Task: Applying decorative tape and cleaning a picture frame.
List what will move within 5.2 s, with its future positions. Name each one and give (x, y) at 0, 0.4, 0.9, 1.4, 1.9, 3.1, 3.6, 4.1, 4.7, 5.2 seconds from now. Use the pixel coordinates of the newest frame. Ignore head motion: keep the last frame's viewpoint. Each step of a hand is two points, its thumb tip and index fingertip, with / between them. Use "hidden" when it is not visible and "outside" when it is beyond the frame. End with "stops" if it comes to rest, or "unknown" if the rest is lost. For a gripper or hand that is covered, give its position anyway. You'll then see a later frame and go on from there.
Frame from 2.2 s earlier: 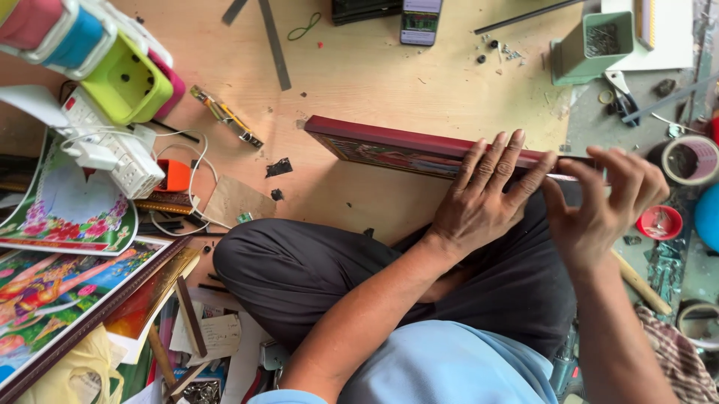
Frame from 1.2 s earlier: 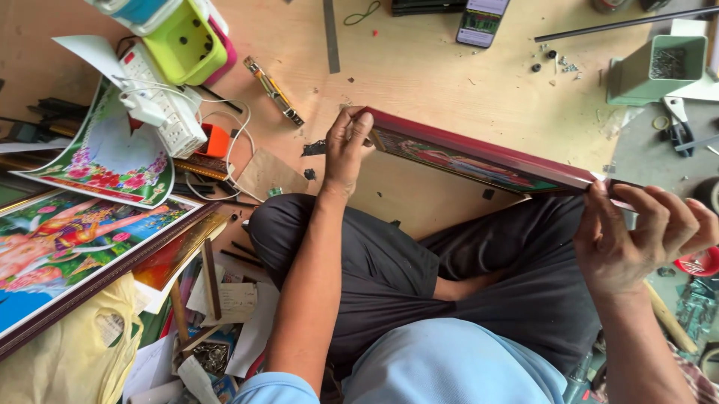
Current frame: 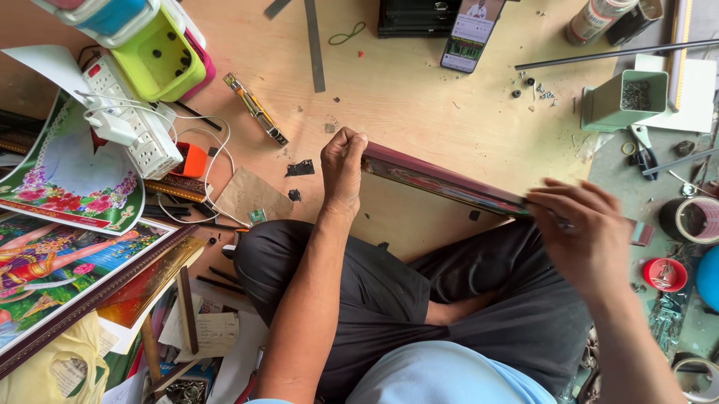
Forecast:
maroon-edged picture frame: (455, 187) (459, 186) (461, 186) (456, 185) (461, 185) (460, 186) (466, 186) (469, 185) (465, 183) (473, 184)
maroon tape roll: (624, 230) (628, 230) (615, 227) (612, 226) (615, 224) (607, 223) (612, 220) (614, 217) (633, 219) (640, 222)
left hand: (362, 134)/(361, 152) (361, 132)/(359, 151) (362, 133)/(360, 152) (362, 130)/(360, 149) (363, 131)/(364, 149) (337, 132)/(359, 104) (344, 128)/(361, 110) (343, 122)/(360, 140) (349, 118)/(369, 134) (348, 124)/(366, 140)
right hand: (533, 205)/(533, 195) (516, 200)/(519, 192) (486, 189)/(489, 183) (463, 180)/(462, 173) (433, 173)/(435, 164) (365, 154)/(355, 146) (363, 149)/(370, 143) (375, 150)/(361, 124) (492, 180)/(493, 159) (564, 207)/(580, 195)

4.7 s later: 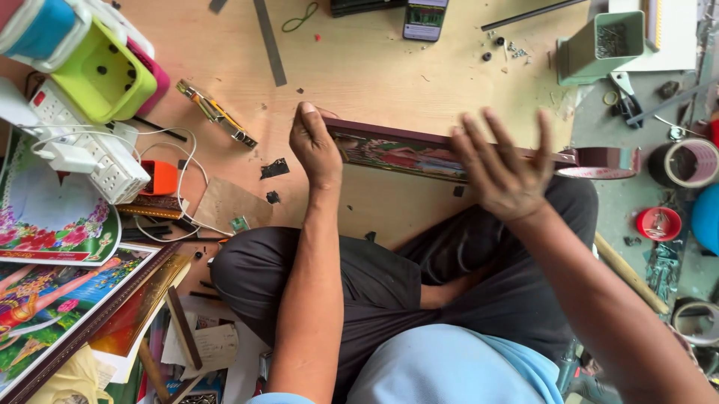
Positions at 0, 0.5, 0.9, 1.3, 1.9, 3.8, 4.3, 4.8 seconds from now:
maroon-edged picture frame: (433, 154) (441, 154) (440, 162) (446, 156) (477, 156) (417, 187) (411, 177) (417, 182)
maroon tape roll: (600, 163) (608, 165) (599, 177) (614, 167) (586, 83) (328, 143) (330, 142) (325, 154)
left hand: (305, 105)/(329, 119) (305, 111)/(327, 125) (308, 117)/(314, 124) (485, 161)/(471, 139) (456, 138)/(429, 126) (327, 157)/(310, 147) (334, 152)/(307, 131) (333, 158)/(306, 141)
right hand: (458, 146)/(455, 124) (533, 162)/(546, 147) (553, 170)/(549, 156) (566, 164)/(555, 153) (596, 90)/(600, 88) unknown

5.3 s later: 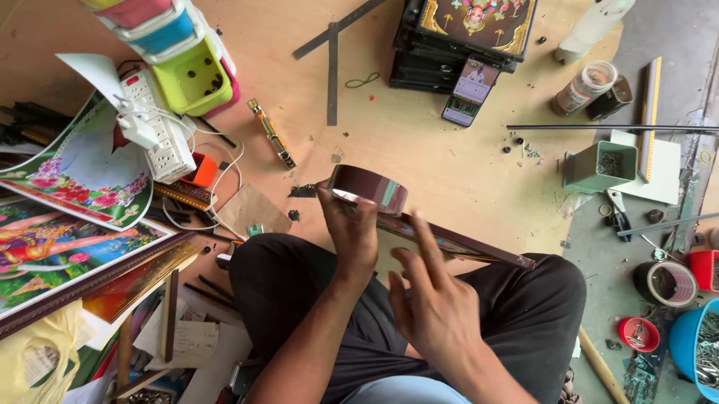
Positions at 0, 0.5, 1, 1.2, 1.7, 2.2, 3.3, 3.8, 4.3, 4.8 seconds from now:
maroon-edged picture frame: (444, 240) (425, 236) (429, 237) (428, 236) (425, 233) (419, 229) (434, 240) (456, 246) (466, 242) (463, 233)
maroon tape roll: (368, 189) (376, 190) (465, 222) (497, 233) hidden hidden hidden (616, 262) (605, 286) (600, 277)
left hand: (371, 195)/(347, 181) (375, 196)/(356, 186) (337, 205)/(357, 186) (335, 197)/(359, 186) (360, 200)/(366, 188) (395, 206)/(368, 184) (415, 228)/(410, 198) (415, 227)/(410, 198) (405, 222)/(413, 206) (421, 231)/(434, 212)
right hand: (398, 274)/(406, 251) (415, 241)/(414, 228) (445, 217)/(434, 197) (477, 239)/(472, 223) (480, 253)/(443, 222) (475, 257)/(436, 223) (490, 254)/(442, 226) (577, 274)/(575, 257) (558, 292)/(555, 271) (558, 286)/(560, 269)

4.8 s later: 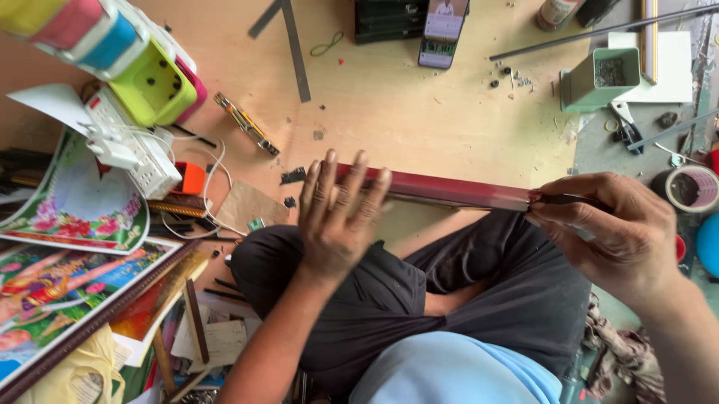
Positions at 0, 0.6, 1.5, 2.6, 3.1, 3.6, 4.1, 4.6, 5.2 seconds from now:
maroon-edged picture frame: (427, 191) (418, 190) (429, 185) (393, 190) (395, 193) (404, 200) stops
maroon tape roll: (579, 210) (565, 207) (568, 195) (523, 204) (535, 210) (550, 218) (542, 220) (537, 218) (535, 214)
left hand: (387, 197)/(388, 176) (499, 229)/(528, 204) (432, 203)/(412, 159) (330, 165)/(331, 175) (330, 164)/(323, 185) (327, 165)/(327, 187) (323, 165)/(329, 190) (322, 166)/(332, 186) (314, 163)/(328, 161)
right hand: (535, 228)/(534, 209) (518, 219)/(547, 193) (517, 204)/(518, 196) (479, 209)/(478, 195) (473, 218)/(484, 201) (432, 213)/(433, 198) (401, 210)/(400, 197) (386, 205)/(381, 189) (373, 200)/(366, 183)

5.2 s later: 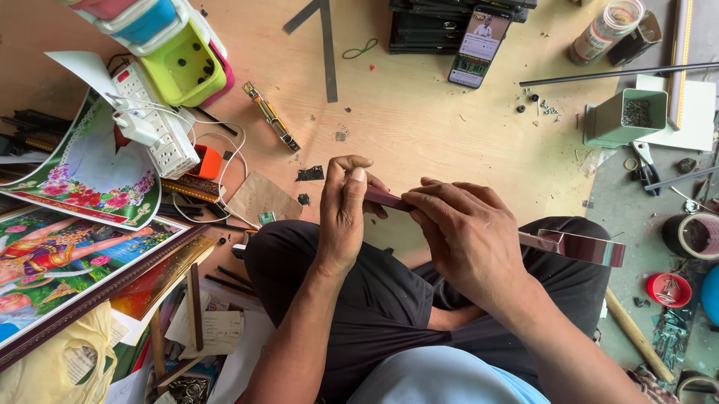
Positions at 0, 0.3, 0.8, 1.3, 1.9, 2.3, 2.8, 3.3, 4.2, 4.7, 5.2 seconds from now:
maroon-edged picture frame: (438, 215) (436, 215) (440, 217) (442, 223) (450, 219) (451, 211) (463, 202) (446, 190) (473, 222) (514, 210) (510, 205)
maroon tape roll: (584, 248) (584, 250) (582, 253) (573, 257) (578, 248) (576, 237) (583, 216) (604, 208) (590, 242) (617, 228) (611, 218)
wooden-handled hammer: (633, 331) (633, 331) (633, 331) (633, 331) (633, 331) (633, 331) (633, 331) (633, 331) (633, 331) (648, 311) (692, 326)
left hand: (355, 169)/(368, 168) (353, 171)/(377, 151) (345, 175)/(365, 141) (337, 178)/(354, 138) (335, 176)/(344, 129) (346, 169)/(374, 174) (352, 145)/(372, 161) (338, 138)/(362, 151) (646, 215)/(620, 200) (631, 220)/(599, 229) (625, 200)/(588, 214)
right hand: (414, 213)/(408, 195) (410, 213)/(405, 196) (387, 212)/(385, 193) (381, 208)/(366, 184) (367, 199)/(361, 182) (367, 192)/(377, 175) (393, 176)/(383, 150) (527, 204)/(536, 181) (526, 250)/(544, 229) (627, 336)/(645, 303) (640, 339)/(658, 327)

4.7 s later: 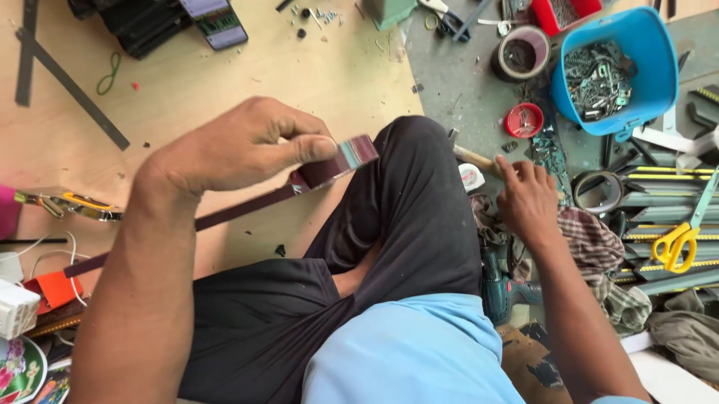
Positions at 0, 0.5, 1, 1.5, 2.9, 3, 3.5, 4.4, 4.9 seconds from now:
maroon-edged picture frame: (213, 220) (212, 214) (199, 213) (209, 226) (228, 232) (228, 232) (228, 235) (218, 244) (181, 223)
maroon tape roll: (339, 160) (333, 152) (333, 156) (347, 168) (328, 169) (328, 168) (331, 173) (363, 175) (541, 172)
wooden-handled hammer: (494, 168) (513, 171) (506, 197) stops
small metal blade: hidden hidden (473, 137) hidden hidden hidden hidden (362, 144) (464, 133)
left hand: (334, 151)/(336, 166) (317, 134)/(321, 157) (307, 165)/(326, 160) (324, 182)/(337, 171) (335, 178)/(333, 179) (334, 178)/(332, 179) (338, 185)/(337, 178) (335, 168)/(340, 139) (257, 203)/(271, 186)
right hand: (505, 192)/(501, 156) (518, 186)/(524, 168) (484, 128)/(490, 125) (444, 102)/(451, 101) (300, 203)/(306, 199) (300, 205)/(306, 201) (310, 195)/(318, 193) (390, 127)/(392, 128) (556, 129)/(554, 129)

